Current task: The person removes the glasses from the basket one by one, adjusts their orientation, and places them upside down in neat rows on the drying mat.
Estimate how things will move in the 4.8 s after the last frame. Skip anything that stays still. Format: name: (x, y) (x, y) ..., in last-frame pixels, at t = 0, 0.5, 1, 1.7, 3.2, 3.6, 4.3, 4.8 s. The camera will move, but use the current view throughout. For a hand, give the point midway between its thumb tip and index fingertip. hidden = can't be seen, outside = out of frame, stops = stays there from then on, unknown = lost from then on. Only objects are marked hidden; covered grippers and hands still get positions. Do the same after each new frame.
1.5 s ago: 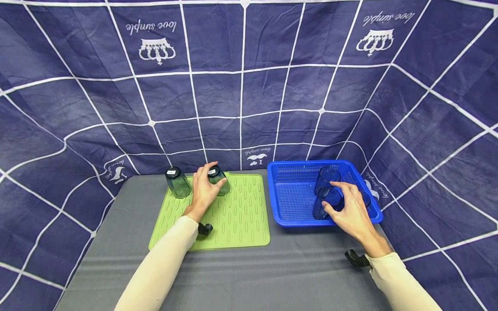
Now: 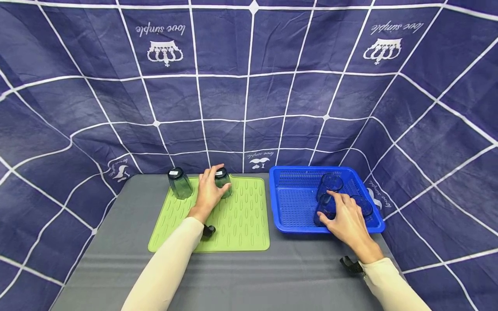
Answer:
dark blue-green translucent glass: (326, 210) (326, 210) (325, 210) (324, 210) (323, 205) (321, 203) (321, 200) (318, 200)

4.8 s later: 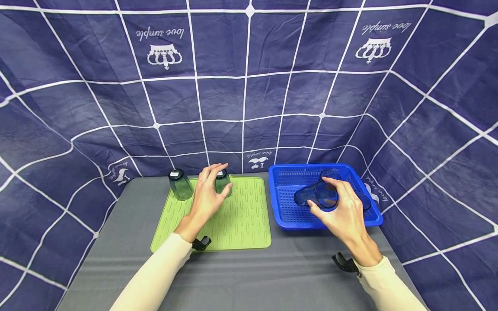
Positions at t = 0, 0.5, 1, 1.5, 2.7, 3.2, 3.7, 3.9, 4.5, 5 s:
dark blue-green translucent glass: (317, 195) (312, 196) (304, 198) (297, 199) (282, 202) (275, 202) (271, 203) (270, 201) (268, 200) (265, 201)
left hand: (225, 176) (225, 180) (228, 185) (233, 189) (246, 197) (252, 199) (258, 201) stops
right hand: (317, 192) (313, 193) (306, 195) (301, 198) (287, 201) (282, 201) stops

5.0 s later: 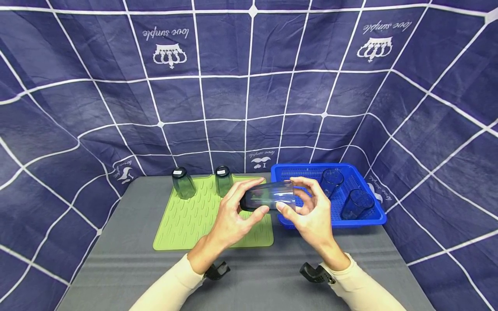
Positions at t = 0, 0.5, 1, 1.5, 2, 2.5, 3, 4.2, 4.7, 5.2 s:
dark blue-green translucent glass: (268, 197) (266, 197) (266, 198) (266, 198) (264, 198) (261, 199) (257, 197) (250, 191) (247, 188) (243, 186)
left hand: (263, 196) (261, 197) (262, 198) (261, 198) (260, 199) (257, 199) (252, 198) (245, 191) (242, 188) (238, 184)
right hand: (284, 194) (282, 195) (283, 195) (283, 195) (281, 195) (282, 194) (293, 189) (308, 185) (315, 182) (318, 181)

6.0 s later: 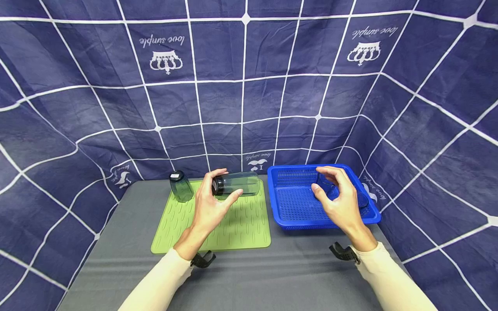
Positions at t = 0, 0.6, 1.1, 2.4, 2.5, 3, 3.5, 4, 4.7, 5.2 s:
dark blue-green translucent glass: (236, 185) (234, 184) (234, 183) (237, 183) (238, 183) (240, 183) (242, 184) (246, 184) (250, 183) (252, 182)
left hand: (229, 181) (226, 180) (227, 179) (234, 179) (235, 179) (238, 178) (241, 178) (245, 178) (251, 177) (253, 176)

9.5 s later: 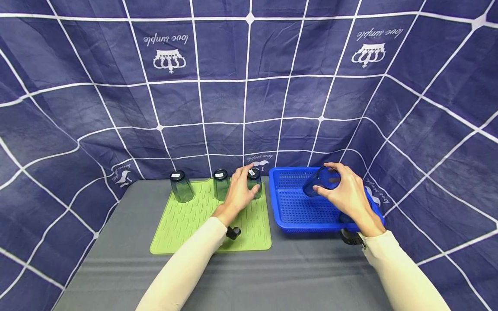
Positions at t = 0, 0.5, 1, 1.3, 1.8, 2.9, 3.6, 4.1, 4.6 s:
dark blue-green translucent glass: (321, 181) (318, 181) (311, 181) (308, 182) (300, 184) (283, 189) (272, 197) (265, 198) (260, 199)
left hand: (253, 176) (252, 174) (251, 175) (249, 176) (248, 179) (250, 188) (254, 193) (252, 196) (250, 199)
right hand: (320, 177) (316, 177) (311, 178) (309, 179) (305, 180) (295, 187) (287, 196) (280, 197) (273, 197)

